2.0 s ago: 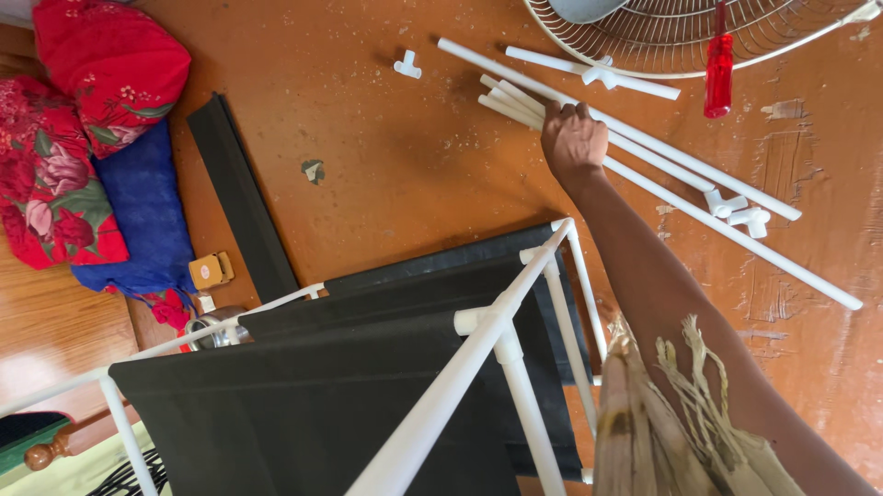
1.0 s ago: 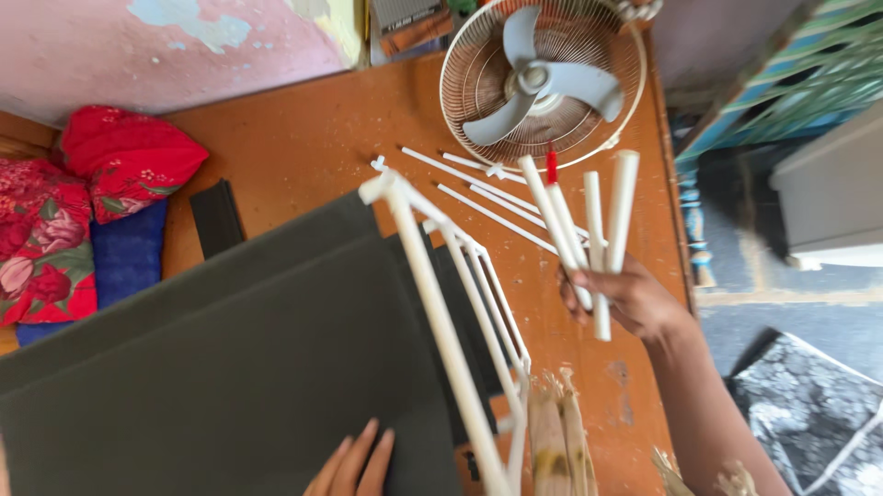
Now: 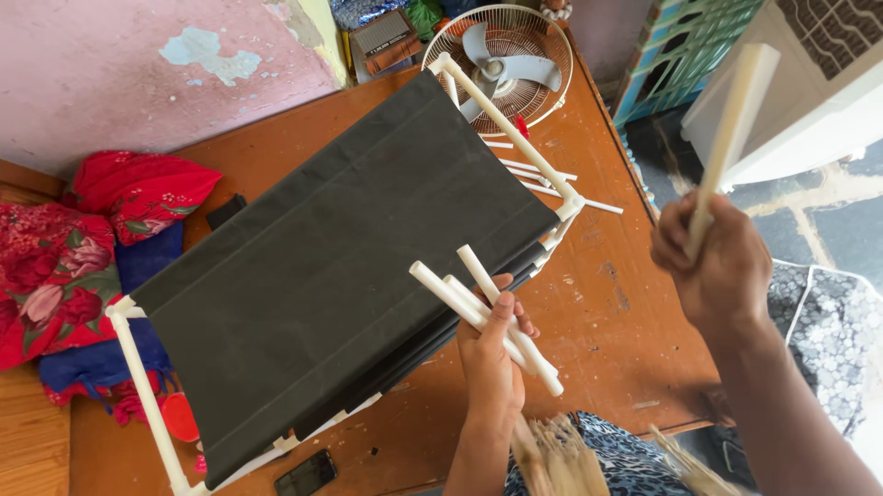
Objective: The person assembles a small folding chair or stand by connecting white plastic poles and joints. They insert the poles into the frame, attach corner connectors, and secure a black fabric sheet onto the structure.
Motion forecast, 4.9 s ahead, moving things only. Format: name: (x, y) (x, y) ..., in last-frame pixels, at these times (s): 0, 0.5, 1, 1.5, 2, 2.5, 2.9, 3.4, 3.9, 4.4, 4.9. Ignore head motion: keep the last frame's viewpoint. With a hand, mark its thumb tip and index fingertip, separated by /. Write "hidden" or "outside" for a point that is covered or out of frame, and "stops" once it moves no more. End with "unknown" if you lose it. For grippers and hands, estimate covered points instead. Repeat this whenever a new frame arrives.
white pipe rack with black shelves: (345, 276) (345, 276) (345, 276) (345, 276) (345, 276) (345, 276) (345, 276) (345, 276) (362, 296) (410, 297) (421, 304)
short white pipe: (726, 149) (680, 145) (649, 153) (645, 157) (623, 185) (622, 168) (640, 149) (640, 149) (640, 149) hidden hidden
short white pipe: (505, 314) (497, 328) (499, 322) (498, 314) (506, 309) (505, 346) (401, 408) (412, 362) (403, 325) (591, 344) outside
short white pipe: (490, 320) (488, 331) (492, 332) (492, 328) (500, 325) (498, 331) (428, 380) (125, 492) outside (550, 458) (584, 463)
short white pipe: (469, 313) (466, 331) (467, 331) (467, 327) (477, 323) (481, 327) (408, 384) outside outside (530, 454) (569, 468)
left hand: (505, 293)/(507, 279) (500, 306)/(496, 288) (498, 304)/(496, 288) (499, 299)/(497, 285) (506, 296)/(505, 284) (514, 309)/(513, 293) (436, 364)/(436, 337) (162, 475)/(159, 487) outside (556, 438)/(561, 416) (592, 439)/(600, 429)
right hand: (714, 203)/(684, 216) (616, 180)/(621, 165) (603, 200)/(603, 184) (600, 203)/(603, 188) (590, 218)/(598, 202) (586, 213)/(600, 193) (484, 396)/(479, 382) (494, 312)/(488, 311) (462, 276)/(479, 293) (570, 245)/(554, 240) (665, 363)/(657, 341)

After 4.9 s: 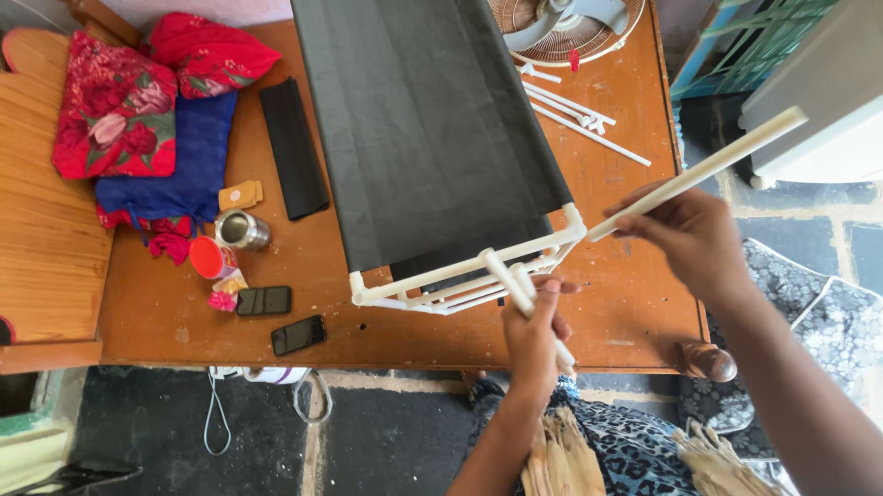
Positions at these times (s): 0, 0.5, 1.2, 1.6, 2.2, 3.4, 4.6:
white pipe rack with black shelves: (428, 138) (418, 138) (425, 124) (433, 114) (415, 126) (415, 126) (458, 148)
short white pipe: (697, 174) (619, 199) (618, 199) (664, 59) stops
short white pipe: (538, 303) (341, 298) (354, 257) (448, 284) (596, 256) (523, 292) (716, 251)
short white pipe: (524, 306) (339, 314) (349, 244) (445, 275) (506, 285) (430, 276) (270, 296)
left hand: (550, 282)/(559, 280) (367, 278)/(378, 274) (372, 234)/(378, 247) (470, 273)/(477, 281) (517, 313)/(532, 309) (454, 265)/(463, 263) (278, 271)/(289, 263)
right hand: (628, 220)/(626, 204) (583, 234)/(598, 225) (596, 225)/(606, 212) (694, 155)/(708, 137) (611, 242)/(603, 228) (518, 296)/(532, 284) (619, 239)/(587, 232)

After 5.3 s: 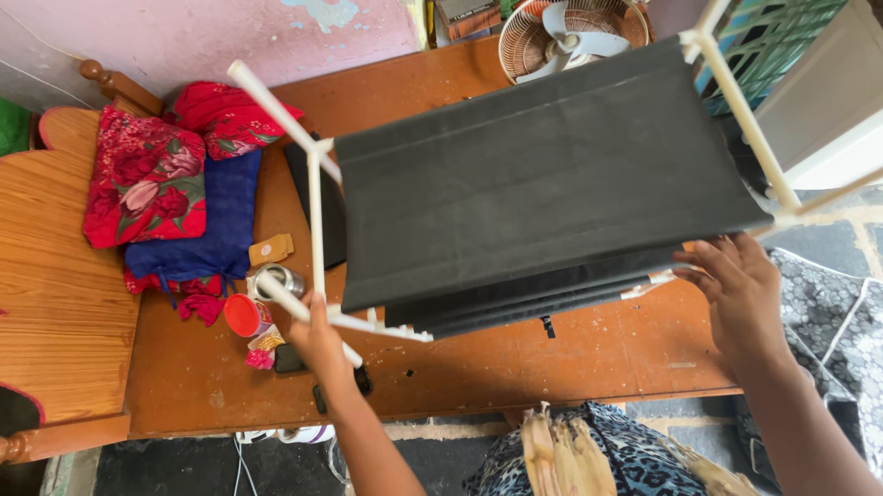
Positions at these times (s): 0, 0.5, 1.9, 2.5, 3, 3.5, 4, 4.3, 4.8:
white pipe rack with black shelves: (531, 193) (423, 209) (431, 201) (432, 205) (431, 195) (439, 198) (445, 201) (449, 222) (433, 192)
short white pipe: (272, 106) (272, 106) (272, 106) (272, 106) (272, 106) (272, 106) (272, 106) (391, 393) (397, 384)
short white pipe: (309, 321) (355, 431) (664, 252) (641, 256) (631, 256) (627, 256) (653, 231) (655, 238) (662, 242)
left hand: (314, 300)/(319, 295) (348, 406)/(367, 402) (591, 294)/(577, 292) (602, 293)/(586, 285) (600, 294)/(586, 286) (591, 291)/(582, 280) (441, 382)/(413, 385) (412, 356)/(389, 346) (421, 348)/(423, 328)
right hand: (699, 246)/(702, 225) (523, 168)/(522, 146) (685, 233)/(684, 232) (651, 249)/(640, 271) (625, 247)/(628, 271) (623, 239)/(625, 261) (624, 225)/(639, 257) (706, 192)/(672, 235) (723, 220)/(680, 258)

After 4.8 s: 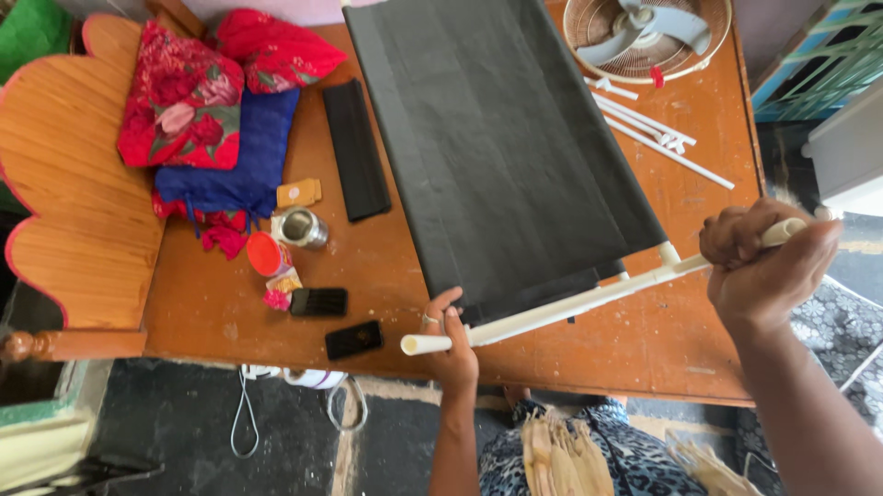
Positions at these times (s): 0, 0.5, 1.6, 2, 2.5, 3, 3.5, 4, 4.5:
white pipe rack with black shelves: (497, 152) (480, 122) (486, 83) (494, 84) (461, 145) stops
short white pipe: (435, 343) (408, 283) (414, 211) (474, 229) hidden hidden hidden hidden hidden
short white pipe: (745, 245) (685, 194) (646, 81) (712, 7) stops
black fabric sheet: (356, 149) (356, 149) (356, 149) (356, 149) (356, 149) (356, 149) (356, 149) (365, 145) (338, 165)
left hand: (449, 311)/(454, 292) (428, 267)/(439, 250) (431, 200)/(438, 187) (481, 210)/(463, 187) (423, 271)/(414, 264) (432, 266)/(424, 255) (436, 274)/(430, 256) (397, 231)/(392, 229) (330, 190)/(333, 186)
right hand: (833, 232)/(757, 266) (744, 177)/(698, 208) (644, 102)/(658, 98) (530, 235)/(548, 225) (398, 279)/(404, 274) (421, 223)/(430, 202) (493, 308)/(497, 301) (467, 237)/(472, 220) (464, 165)/(459, 135)

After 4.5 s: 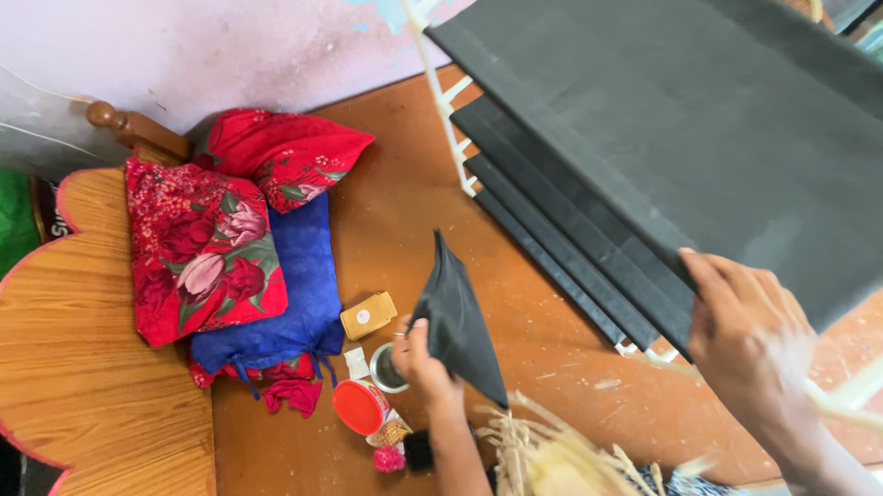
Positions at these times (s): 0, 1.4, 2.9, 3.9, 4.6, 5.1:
black fabric sheet: (458, 320) outside (848, 327) (759, 211) stops
left hand: (420, 325)/(421, 317) outside (648, 451)/(615, 403) outside/(640, 483) outside outside
right hand: (701, 297)/(687, 253) outside outside outside outside outside

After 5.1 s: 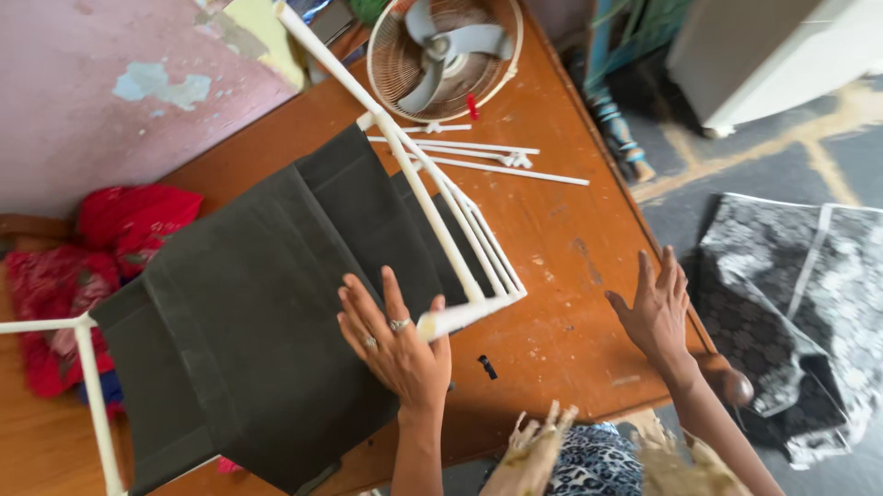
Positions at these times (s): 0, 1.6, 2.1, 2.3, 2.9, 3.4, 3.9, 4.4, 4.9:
long white pipe: (455, 145) (439, 136) (447, 130) (468, 162) (485, 161) (572, 187) (567, 232) (367, 441) (341, 436)
long white pipe: (497, 168) (497, 168) (497, 168) (491, 162) (469, 192) (561, 199) (561, 219) (370, 423) (470, 414)
right hand: (607, 295)/(643, 249) (510, 153)/(507, 150) (514, 145)/(514, 142) (544, 180)/(543, 173) (559, 228)/(565, 221) (634, 301)/(651, 298) (593, 392)/(596, 392) (493, 494)/(511, 474) (550, 445)/(551, 435)

